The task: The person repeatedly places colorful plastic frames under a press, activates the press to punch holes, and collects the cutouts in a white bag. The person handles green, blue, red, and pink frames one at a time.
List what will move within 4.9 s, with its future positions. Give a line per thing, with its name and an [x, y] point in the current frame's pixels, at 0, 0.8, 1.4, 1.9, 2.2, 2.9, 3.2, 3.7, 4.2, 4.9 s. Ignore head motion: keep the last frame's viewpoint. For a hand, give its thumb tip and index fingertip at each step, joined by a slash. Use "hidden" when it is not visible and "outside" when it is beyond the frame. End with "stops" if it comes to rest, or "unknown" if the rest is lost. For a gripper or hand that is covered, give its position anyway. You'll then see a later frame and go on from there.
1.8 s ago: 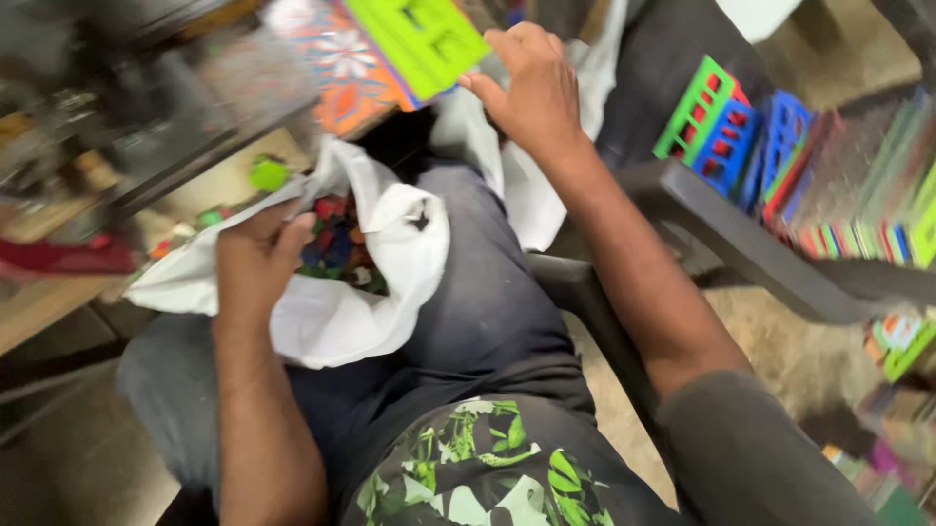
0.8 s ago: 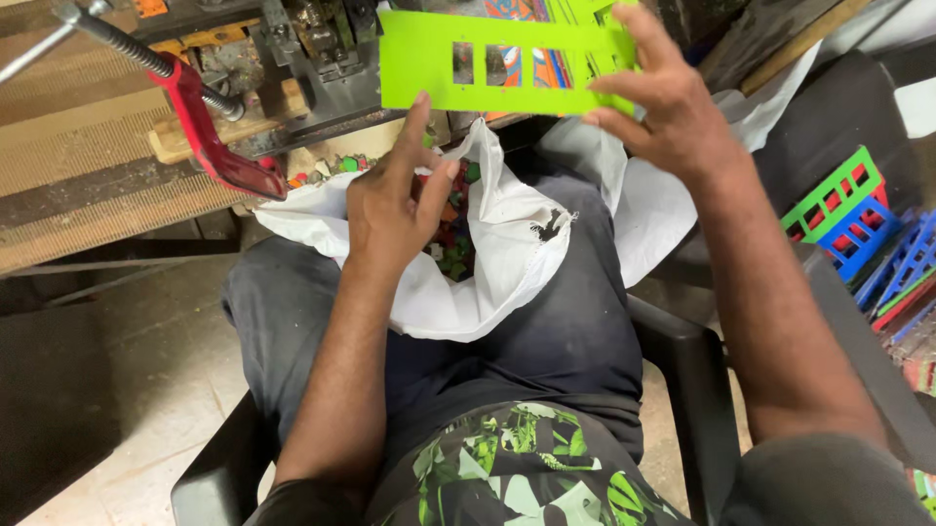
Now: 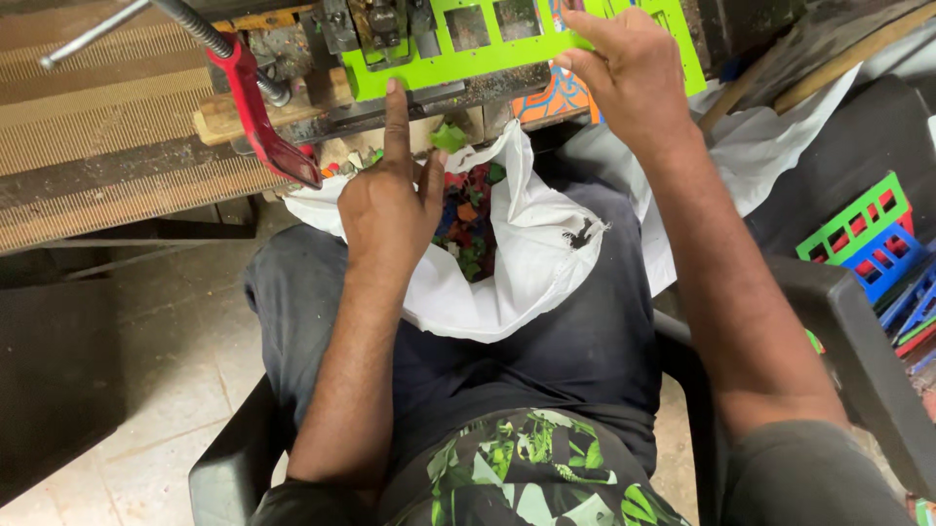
lime green plastic frame: [480, 37] [476, 40] [476, 43] [475, 42] [475, 40] [546, 60] [744, 159] outside outside hidden
lime green plastic frame: [676, 41] [676, 41] [676, 41] [676, 41] [676, 41] [676, 41] [676, 41] [676, 41] [676, 41] [646, 28]
left hand: [440, 156]/[381, 86] [436, 159]/[375, 87] [436, 159]/[376, 86] [436, 154]/[375, 82] [451, 162]/[423, 104] [481, 196]/[478, 164] [466, 200]/[461, 173] [389, 178]/[383, 154] [415, 181]/[407, 156] [463, 189]/[456, 161]
right hand: [560, 66]/[569, 20] [564, 62]/[569, 22] [568, 68]/[569, 28] [573, 66]/[568, 30] [575, 65]/[568, 28] [619, 96]/[621, 66] [764, 226]/[794, 200] outside [850, 238]/[878, 240] [647, 86]/[678, 64]

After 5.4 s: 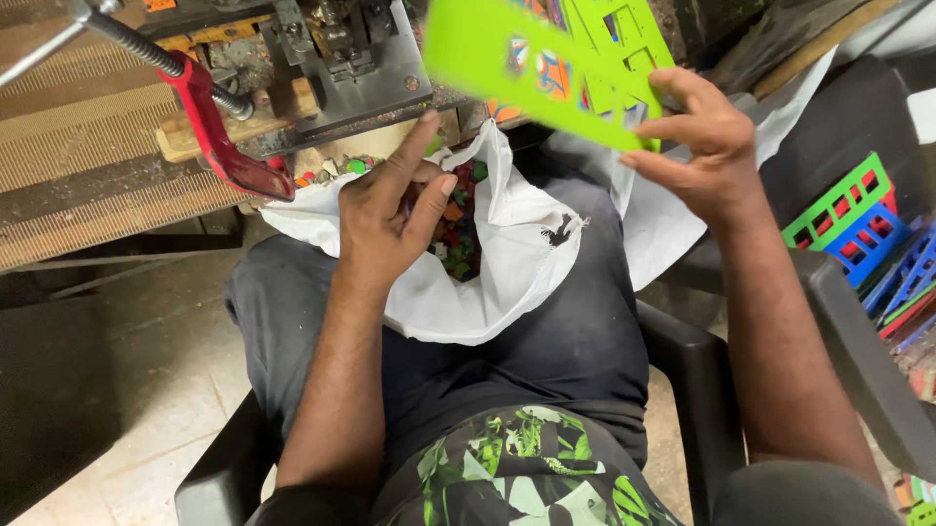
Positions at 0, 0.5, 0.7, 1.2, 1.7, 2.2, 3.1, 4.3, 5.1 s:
lime green plastic frame: [541, 70] [505, 35] [476, 29] [443, 32] [441, 26] [430, 26] [435, 18] outside hidden
left hand: [447, 176]/[424, 117] [442, 143]/[411, 75] [433, 148]/[406, 80] [419, 158]/[380, 89] [418, 155]/[379, 86] [425, 150]/[385, 81] [462, 185]/[455, 141] [371, 182]/[365, 151] [410, 190]/[408, 162]
right hand: [632, 163]/[643, 134] [594, 59]/[605, 29] [587, 49]/[594, 18] [539, 55]/[546, 20] [537, 53]/[543, 17] [540, 62]/[532, 17] [536, 54]/[537, 18] outside [624, 106]/[681, 57]

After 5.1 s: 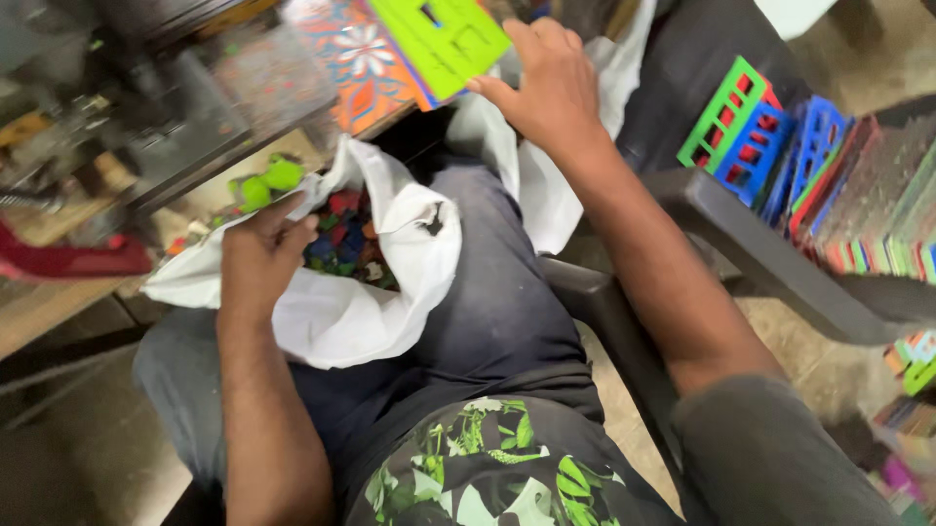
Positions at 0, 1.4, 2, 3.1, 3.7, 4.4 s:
lime green plastic frame: [437, 32] [302, 47] [248, 72] stops
left hand: [313, 225]/[304, 200] [284, 171]/[227, 118] [286, 211]/[158, 157] [283, 214]/[155, 159] [273, 203]/[158, 157] [273, 200]/[175, 152]
right hand: [481, 91]/[514, 32] [411, 40]/[393, 9] [359, 64]/[329, 17] [351, 61]/[345, 30] [361, 62]/[332, 41] [365, 60]/[343, 39]

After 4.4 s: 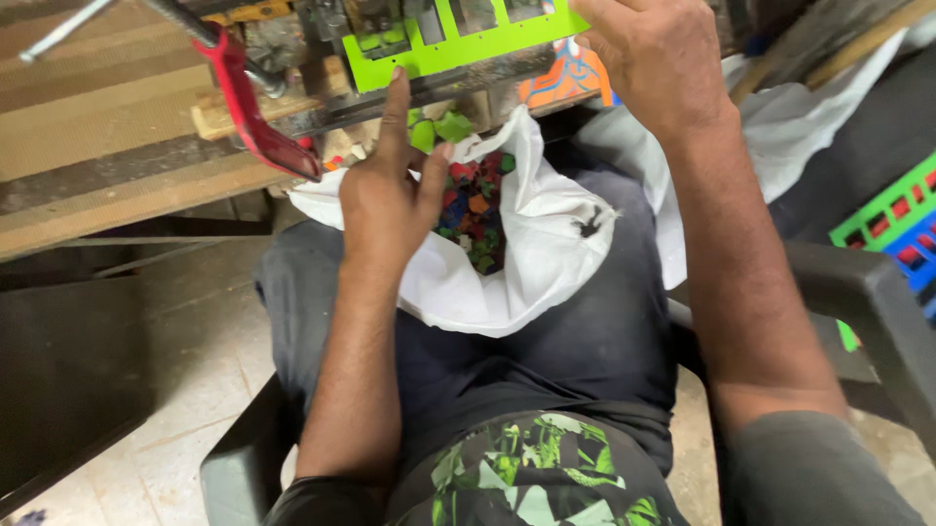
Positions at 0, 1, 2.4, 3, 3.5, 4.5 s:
lime green plastic frame: [480, 20] outside hidden hidden hidden hidden
lime green plastic frame: [656, 46] [656, 46] [548, 61] [506, 13] [460, 22] [461, 22]
left hand: [447, 149]/[387, 74] [378, 160]/[369, 139] [462, 154]/[422, 85] [449, 130]/[411, 66] [435, 148]/[349, 79] [431, 150]/[354, 80]
right hand: [593, 38]/[587, 10] outside [638, 139]/[648, 108] [629, 24]/[648, 20] [573, 28]/[585, 18] [578, 34]/[585, 15]

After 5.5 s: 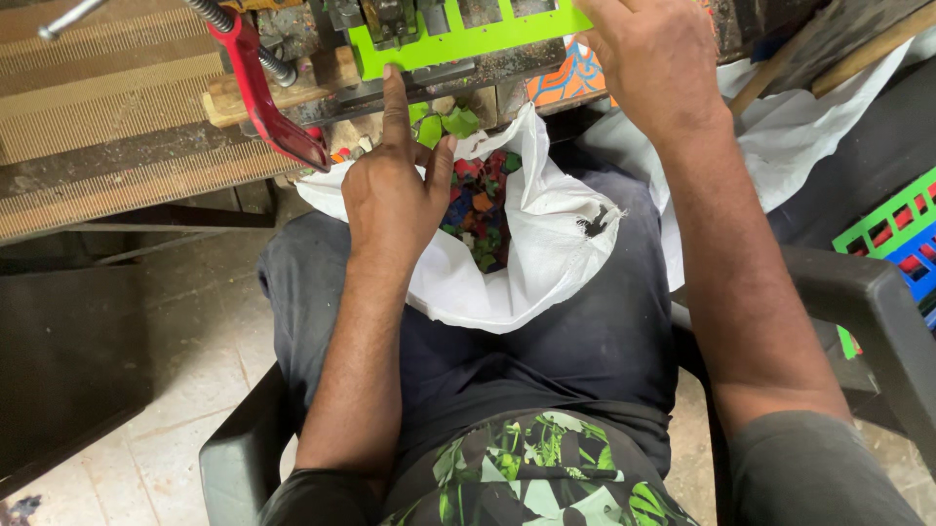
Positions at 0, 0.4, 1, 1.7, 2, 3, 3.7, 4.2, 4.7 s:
lime green plastic frame: [488, 18] [488, 18] [561, 25] outside outside hidden hidden hidden hidden
lime green plastic frame: [662, 40] [662, 40] [662, 40] [662, 40] [662, 40] [709, 16] [558, 22] [573, 61] [570, 45]
left hand: [448, 143]/[375, 73] [448, 142]/[376, 74] [428, 147]/[413, 118] [393, 156]/[386, 160] [425, 169]/[411, 151] [483, 170]/[476, 138] [477, 126]/[449, 60] [507, 130]/[458, 40] [505, 131]/[461, 41]
right hand: [592, 43]/[589, 11] [597, 44]/[592, 12] [645, 78]/[653, 51] outside outside [716, 53]/[698, 70] [670, 76]/[667, 37] [679, 108]/[702, 39] [665, 133]/[687, 84]

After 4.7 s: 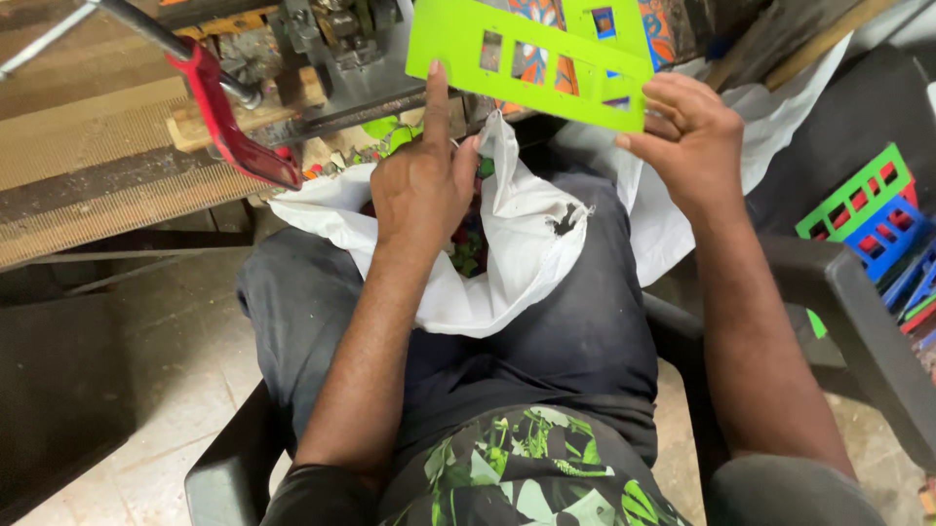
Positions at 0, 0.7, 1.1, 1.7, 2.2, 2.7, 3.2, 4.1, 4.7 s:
lime green plastic frame: [529, 64] [510, 16] [509, 21] [504, 20] [450, 26] stops
left hand: [475, 145]/[427, 66] [461, 144]/[410, 60] [458, 142]/[411, 62] [444, 147]/[397, 68] [406, 164]/[336, 85] [403, 168]/[327, 83] [404, 169]/[328, 82] [406, 167]/[334, 85] [398, 161]/[337, 86]
right hand: [623, 140]/[640, 94] [615, 24]/[623, 22] [606, 27]/[623, 38] [599, 25]/[614, 24] [550, 41]/[563, 1] [544, 38]/[554, 2] [548, 36]/[554, 2] [555, 40]/[550, 16] [565, 31]/[560, 28]

